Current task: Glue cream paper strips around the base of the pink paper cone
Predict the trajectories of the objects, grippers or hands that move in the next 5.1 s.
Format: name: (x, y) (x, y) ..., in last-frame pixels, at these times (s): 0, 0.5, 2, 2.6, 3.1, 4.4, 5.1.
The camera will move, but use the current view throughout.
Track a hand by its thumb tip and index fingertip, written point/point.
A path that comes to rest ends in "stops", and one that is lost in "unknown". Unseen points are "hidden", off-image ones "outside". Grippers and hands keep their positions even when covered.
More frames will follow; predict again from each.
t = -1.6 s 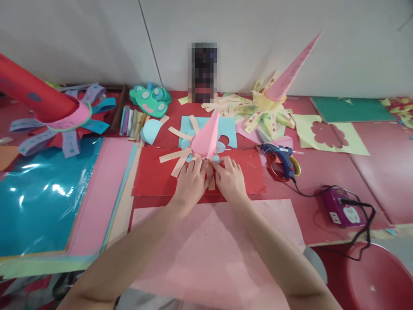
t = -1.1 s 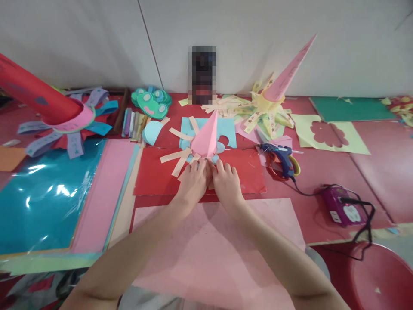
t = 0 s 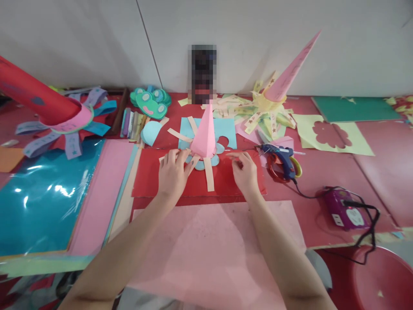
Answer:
cream paper strip: hidden hidden hidden hidden hidden (240, 135) (249, 135)
left hand: (190, 161)/(188, 153) (183, 160)/(184, 152) (182, 160)/(183, 155) (179, 158)/(182, 154) (181, 156)/(182, 154) (200, 128)/(196, 113) (214, 96)/(213, 97)
right hand: (237, 162)/(227, 156) (236, 163)/(226, 158) (234, 163)/(224, 159) (234, 163)/(223, 159) (234, 163)/(224, 160) (248, 149)/(247, 156) (256, 145)/(256, 155)

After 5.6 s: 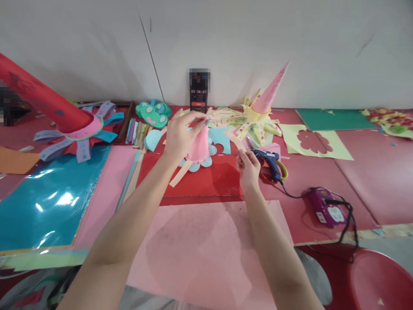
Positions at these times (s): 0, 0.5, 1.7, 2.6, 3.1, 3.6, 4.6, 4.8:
cream paper strip: (236, 141) (231, 142) (226, 150) (212, 167) (210, 169) (210, 168) (214, 167) (214, 168)
left hand: (206, 118)/(207, 121) (206, 125)/(205, 125) (189, 158)/(190, 154) (206, 175)/(207, 177) (210, 180)/(207, 182) (210, 181)/(207, 183) (209, 182)/(204, 186) (207, 183)/(204, 186)
right hand: (241, 149)/(243, 158) (238, 150)/(238, 158) (230, 156)/(231, 156) (222, 161)/(224, 160) (219, 162)/(221, 161) (212, 165)/(213, 169) (217, 161)/(219, 167) (217, 161)/(219, 167)

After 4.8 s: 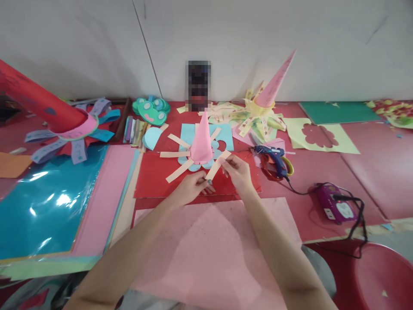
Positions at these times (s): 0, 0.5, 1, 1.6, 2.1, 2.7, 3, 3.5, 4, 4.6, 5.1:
cream paper strip: (217, 165) (218, 166) (217, 166) (219, 164) (220, 163) (234, 155) (217, 167) (209, 174) (192, 157) (185, 157) (187, 158)
blue hot glue gun: (274, 158) (274, 158) (274, 158) (274, 158) (274, 158) (274, 158) (274, 158) (274, 158) (274, 158) (272, 154) (278, 144)
left hand: (210, 181)/(207, 185) (210, 181)/(206, 185) (209, 182)/(206, 184) (209, 181)/(208, 183) (211, 178)/(207, 181) (208, 176)/(206, 180) (214, 197)/(209, 195) (210, 175)/(200, 180) (192, 161)/(189, 168) (182, 162)/(182, 162) (190, 169)/(190, 163)
right hand: (221, 159)/(222, 165) (221, 158)/(224, 165) (222, 158)/(224, 165) (223, 157)/(226, 165) (224, 156)/(225, 164) (238, 150)/(239, 159) (219, 159)/(221, 165) (211, 165)/(213, 170) (245, 150)/(243, 150) (276, 155)/(277, 159) (281, 148)/(282, 151)

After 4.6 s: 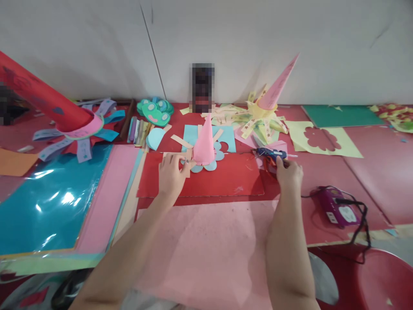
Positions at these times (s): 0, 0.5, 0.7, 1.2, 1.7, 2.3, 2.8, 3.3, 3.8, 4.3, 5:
blue hot glue gun: (274, 156) (281, 146) (253, 144) (234, 156) (227, 159) (226, 160) (228, 159) (231, 159) (261, 149) (273, 151) (271, 147)
left hand: (185, 162)/(185, 162) (193, 169)/(193, 164) (194, 169)/(193, 165) (195, 170)/(194, 165) (197, 170)/(194, 164) (196, 170)/(195, 166) (195, 170)/(194, 165) (196, 169)/(193, 165) (196, 170)/(193, 164) (194, 176)/(192, 171) (178, 177)/(187, 178)
right hand: (279, 157)/(279, 162) (284, 150)/(285, 153) (263, 151)/(264, 149) (231, 165)/(243, 158) (229, 165)/(236, 160) (232, 167)/(234, 161) (235, 166)/(237, 162) (234, 164)/(238, 161) (259, 153)/(265, 152) (276, 158)/(280, 153) (264, 155)/(261, 151)

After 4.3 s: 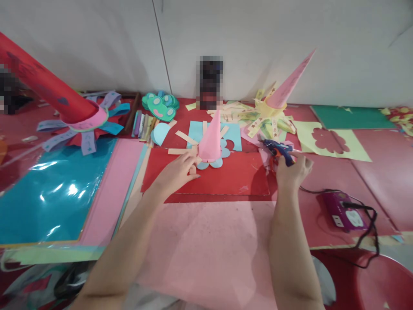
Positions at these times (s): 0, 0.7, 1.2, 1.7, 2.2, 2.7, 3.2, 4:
cream paper strip: (194, 160) (194, 156) (195, 160) (215, 171) (212, 171) stops
left hand: (198, 174)/(196, 168) (182, 173)/(191, 175) (184, 169)/(199, 159) (211, 189)/(218, 190) (209, 189)/(214, 192) (209, 188)/(212, 192) (207, 189)/(212, 192) (213, 187)/(214, 184)
right hand: (282, 158)/(286, 153) (271, 155)/(267, 150) (240, 155)/(232, 156) (218, 166)/(216, 168) (214, 165)/(213, 168) (214, 166)/(216, 168) (217, 164)/(215, 165) (215, 166)/(210, 165)

